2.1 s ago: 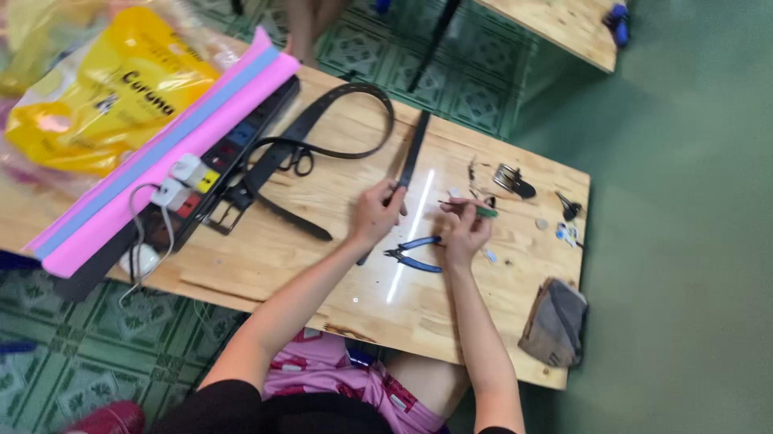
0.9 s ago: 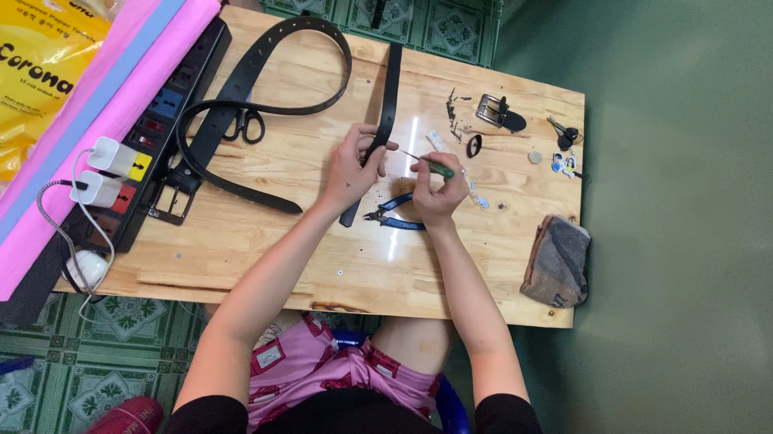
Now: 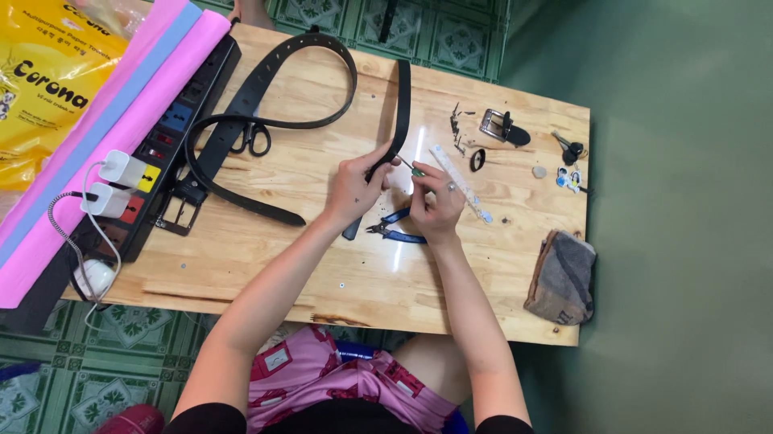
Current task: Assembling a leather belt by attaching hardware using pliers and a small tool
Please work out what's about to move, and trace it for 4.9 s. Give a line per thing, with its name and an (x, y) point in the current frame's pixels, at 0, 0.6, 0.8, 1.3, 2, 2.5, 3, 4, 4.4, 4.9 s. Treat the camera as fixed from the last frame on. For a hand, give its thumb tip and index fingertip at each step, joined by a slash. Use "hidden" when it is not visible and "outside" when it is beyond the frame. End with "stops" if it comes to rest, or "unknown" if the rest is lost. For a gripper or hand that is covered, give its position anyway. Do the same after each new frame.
right hand: (415, 174)/(416, 181) (415, 169)/(415, 172) (414, 174)/(406, 174) (414, 176)/(405, 170) (412, 173)/(416, 175) (406, 178)/(410, 172) (415, 175)/(413, 189) (409, 174)/(412, 172) (406, 177)/(414, 180) (410, 176)/(408, 197)

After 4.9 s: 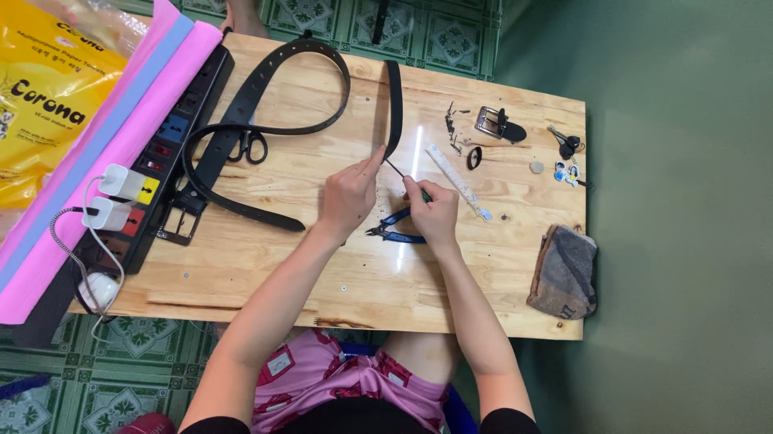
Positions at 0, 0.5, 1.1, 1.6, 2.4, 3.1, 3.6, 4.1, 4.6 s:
black leather strap without buckle: (388, 153) (387, 154) (387, 151) (381, 151) (387, 156) (358, 152) stops
small green-handled screwdriver: (409, 182) (405, 181) (404, 180) (402, 177) (411, 181) (416, 177) (412, 177) (415, 188) (421, 197)
left hand: (369, 169)/(386, 150) (372, 168)/(384, 147) (370, 168)/(383, 147) (364, 166)/(378, 143) (372, 169)/(382, 157) (364, 157)/(366, 139) (365, 156)/(372, 154) (367, 148)/(378, 155) (360, 156)/(373, 147)
right hand: (407, 179)/(406, 199) (398, 183)/(408, 185) (395, 183)/(408, 178) (392, 184)/(406, 172) (413, 174)/(412, 190) (426, 170)/(414, 191) (420, 169)/(409, 192) (425, 174)/(424, 205) (434, 181)/(425, 208)

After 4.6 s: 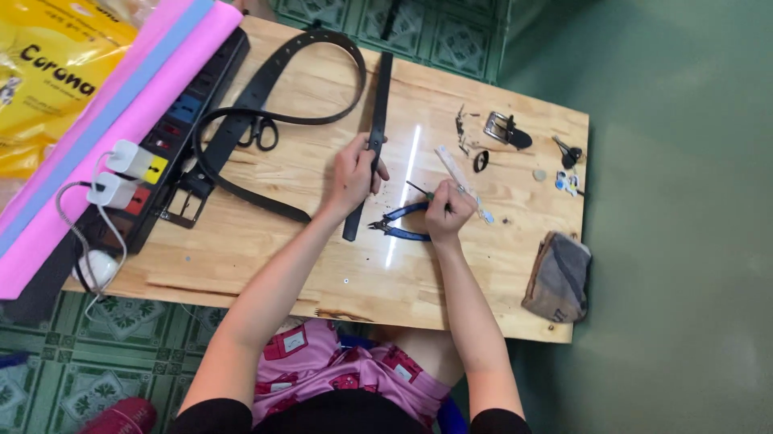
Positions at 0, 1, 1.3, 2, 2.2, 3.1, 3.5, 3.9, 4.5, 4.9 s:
black leather strap without buckle: (376, 146) (381, 147) (376, 147) (367, 145) (360, 145) (391, 151) (401, 154) stops
small green-handled screwdriver: (430, 195) (424, 184) (426, 184) (418, 174) (419, 173) (426, 176) hidden hidden hidden hidden
blue-handled cutting pliers: (397, 224) (397, 224) (397, 224) (397, 224) (399, 223) (430, 180) (424, 182) (426, 182) (422, 182) (417, 182)
left hand: (372, 151)/(386, 143) (384, 152)/(390, 156) (393, 160)/(385, 150) (381, 147)/(383, 146) (378, 147)/(375, 144) (386, 161)/(400, 160) (398, 168)/(408, 163) (398, 169)/(407, 162) (398, 168)/(404, 156) (397, 170)/(401, 156)
right hand: (444, 181)/(433, 207) (438, 172)/(435, 197) (440, 174)/(436, 196) (405, 187)/(421, 196) (390, 238)/(416, 220) (422, 185)/(437, 167) (411, 180)/(424, 161) (415, 177)/(427, 162) (411, 176)/(423, 161) (409, 177)/(420, 163)

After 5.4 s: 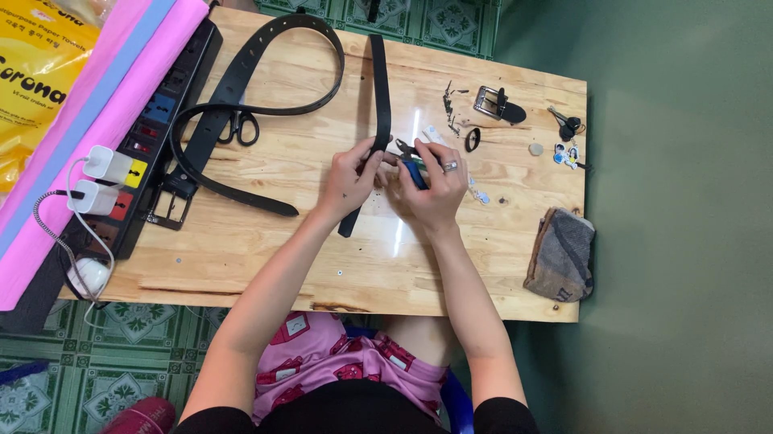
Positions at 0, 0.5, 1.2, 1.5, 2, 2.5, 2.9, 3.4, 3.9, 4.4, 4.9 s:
blue-handled cutting pliers: (415, 164) (411, 167) (406, 168) (411, 167) (410, 167) (411, 167) (414, 166) (412, 169) (409, 170) (400, 172) (408, 167)
left hand: (381, 152)/(392, 141) (380, 151)/(394, 143) (380, 158)/(392, 147) (381, 156)/(392, 142) (377, 154)/(391, 144) (377, 159)/(383, 171) (374, 156)/(386, 153) (380, 162)/(391, 171) (379, 152)/(391, 137) stops
right hand: (398, 158)/(415, 140) (394, 163)/(405, 144) (393, 167)/(402, 149) (395, 161)/(406, 145) (393, 163)/(404, 143) (397, 169)/(403, 152) (401, 161)/(411, 146) (399, 164)/(403, 151) stops

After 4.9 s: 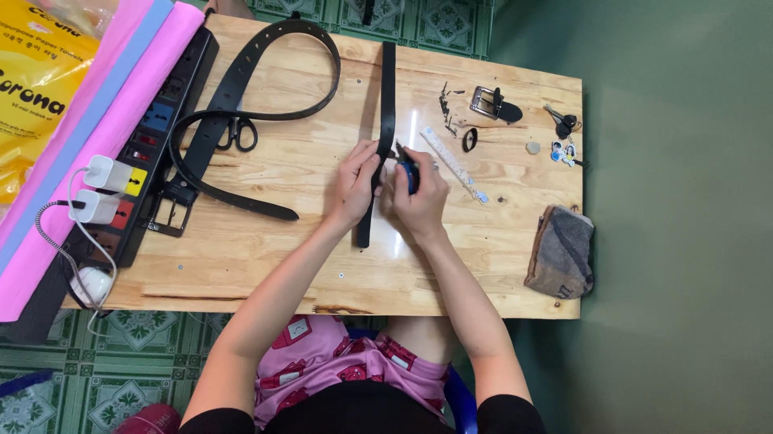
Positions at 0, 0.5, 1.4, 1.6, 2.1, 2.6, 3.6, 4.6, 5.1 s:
black leather strap without buckle: (384, 147) (376, 142) (392, 141) (391, 142) (355, 137) (353, 137) (369, 144) stops
blue-handled cutting pliers: (408, 169) (411, 165) (413, 165) (413, 164) (399, 170) (388, 178) (413, 162) (408, 170) (413, 169)
left hand: (376, 154)/(391, 137) (370, 143)/(383, 129) (378, 151)/(394, 138) (376, 151)/(394, 139) (375, 151)/(357, 120) (374, 155)/(354, 121) (380, 154)/(362, 118) (390, 165)/(371, 130) (385, 160)/(375, 145)
right hand: (398, 165)/(403, 150) (399, 162)/(411, 141) (398, 160)/(412, 141) (398, 160)/(413, 142) (383, 169)/(395, 152) (374, 171)/(381, 161) (397, 161)/(416, 145) (391, 168)/(408, 150) (397, 168)/(418, 147)

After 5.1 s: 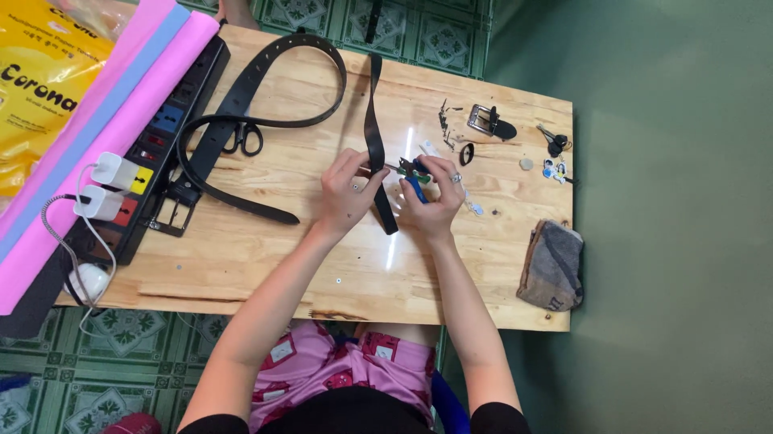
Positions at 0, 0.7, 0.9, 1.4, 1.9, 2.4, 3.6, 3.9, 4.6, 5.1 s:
black leather strap without buckle: (376, 152) (379, 154) (381, 154) (385, 154) (385, 156) (385, 156) (399, 169) (398, 164) (384, 155) (387, 154)
left hand: (387, 169)/(379, 154) (381, 164)/(377, 168) (383, 164)/(379, 166) (387, 169)/(382, 166) (386, 173)/(382, 168) (386, 174)/(385, 166) (405, 192)/(404, 174) (393, 176)/(393, 168) (385, 165)/(387, 153) (383, 164)/(385, 154)
right hand: (399, 176)/(420, 156) (388, 179)/(408, 165) (389, 177)/(409, 164) (392, 177)/(408, 158) (393, 180)/(405, 161) (398, 180)/(407, 162) (401, 189)/(404, 157) (399, 188)/(406, 154) (394, 178)/(396, 162) (388, 180)/(396, 157)

